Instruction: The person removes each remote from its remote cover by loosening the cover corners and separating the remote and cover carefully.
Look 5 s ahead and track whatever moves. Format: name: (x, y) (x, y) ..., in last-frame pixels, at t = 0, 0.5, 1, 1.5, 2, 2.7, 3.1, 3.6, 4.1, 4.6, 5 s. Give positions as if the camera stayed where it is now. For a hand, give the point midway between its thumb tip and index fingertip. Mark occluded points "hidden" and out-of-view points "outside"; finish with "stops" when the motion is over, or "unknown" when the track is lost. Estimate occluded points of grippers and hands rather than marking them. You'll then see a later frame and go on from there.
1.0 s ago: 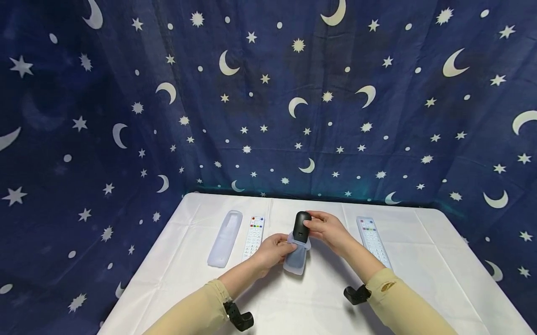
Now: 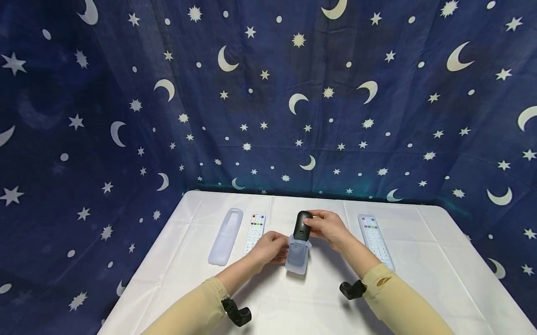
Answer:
short translucent remote cover: (297, 255) (295, 258) (295, 260) (295, 263) (295, 257) (296, 260) (295, 259) (294, 265) (293, 266) (295, 256) (294, 259)
left hand: (289, 241) (302, 241) (299, 242) (299, 255) (287, 242) (289, 248) (288, 248) (302, 249) (303, 258) (288, 241) (289, 249)

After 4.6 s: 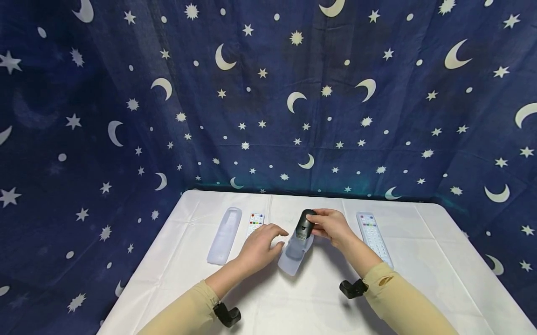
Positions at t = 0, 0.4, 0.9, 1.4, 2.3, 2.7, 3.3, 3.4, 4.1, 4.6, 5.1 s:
black remote control: (301, 234) (300, 236) (300, 233) (303, 230) (299, 233) (299, 234) (304, 230) (305, 227) (315, 214) (311, 218) (308, 223)
short translucent remote cover: (294, 255) (293, 258) (294, 256) (297, 255) (295, 266) (295, 268) (295, 270) (293, 269) (286, 258) (278, 247) (280, 240)
left hand: (287, 240) (288, 247) (287, 247) (292, 258) (297, 252) (297, 254) (295, 261) (294, 261) (286, 248) (278, 238) (280, 233)
right hand: (311, 214) (310, 215) (311, 213) (314, 211) (305, 217) (304, 220) (311, 212) (315, 209) (326, 201) (318, 214) (312, 223)

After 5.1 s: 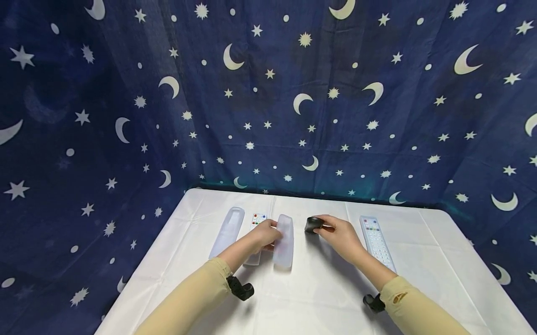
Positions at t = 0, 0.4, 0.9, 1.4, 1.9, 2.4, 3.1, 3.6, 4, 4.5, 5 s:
black remote control: (313, 225) (312, 231) (312, 242) (314, 249) (317, 252) (340, 255) stops
short translucent remote cover: (284, 242) (286, 241) (287, 243) (287, 245) (287, 247) (296, 244) stops
white remote control: (378, 245) (378, 245) (378, 245) (378, 245) (378, 245) (378, 245) (378, 245) (378, 245) (381, 248) (374, 239) (365, 227)
long translucent remote cover: (378, 247) (378, 247) (378, 247) (378, 247) (378, 247) (378, 247) (378, 247) (378, 247) (381, 250) (374, 241) (365, 229)
left hand: (283, 234) (284, 234) (283, 236) (281, 236) (281, 239) (286, 223) (334, 224) (369, 241) (374, 248) (371, 242) (359, 225)
right hand: (315, 225) (311, 231) (312, 252) (315, 257) (318, 257) (328, 245) (381, 226) (393, 236) (390, 242) (382, 237) (373, 223)

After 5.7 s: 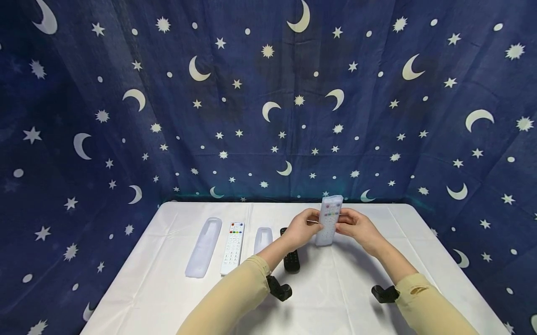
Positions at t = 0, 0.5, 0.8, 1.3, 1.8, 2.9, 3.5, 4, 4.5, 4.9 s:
white remote control: (328, 221) (329, 223) (329, 223) (330, 226) (333, 233) (330, 245) (329, 235) stops
long translucent remote cover: (328, 223) (328, 225) (328, 225) (329, 228) (332, 234) (330, 247) (329, 236) stops
left hand: (326, 222) (326, 224) (325, 225) (317, 228) (325, 236) (327, 240) (326, 231) (324, 215) (327, 206) (328, 207)
right hand: (338, 219) (337, 222) (337, 222) (338, 227) (338, 234) (338, 234) (339, 226) (338, 228) (338, 223) (339, 207)

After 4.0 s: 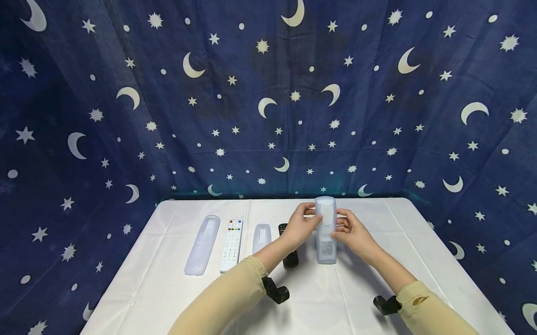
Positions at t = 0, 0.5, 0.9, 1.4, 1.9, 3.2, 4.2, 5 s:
left hand: (321, 210) (324, 202) (325, 203) (322, 205) (323, 206) (322, 211) (322, 221) (323, 222)
right hand: (335, 223) (335, 219) (336, 202) (336, 203) (338, 205) (341, 211) (339, 226) (342, 224)

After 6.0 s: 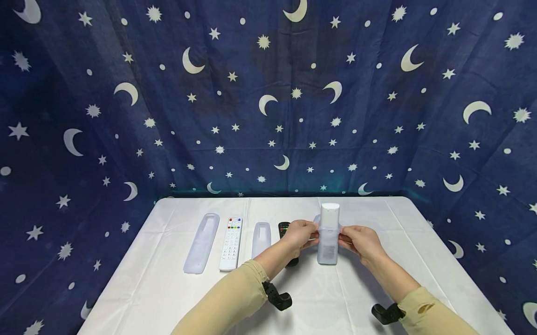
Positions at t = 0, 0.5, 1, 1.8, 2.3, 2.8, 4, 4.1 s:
right hand: (343, 233) (342, 238) (342, 232) (337, 208) stops

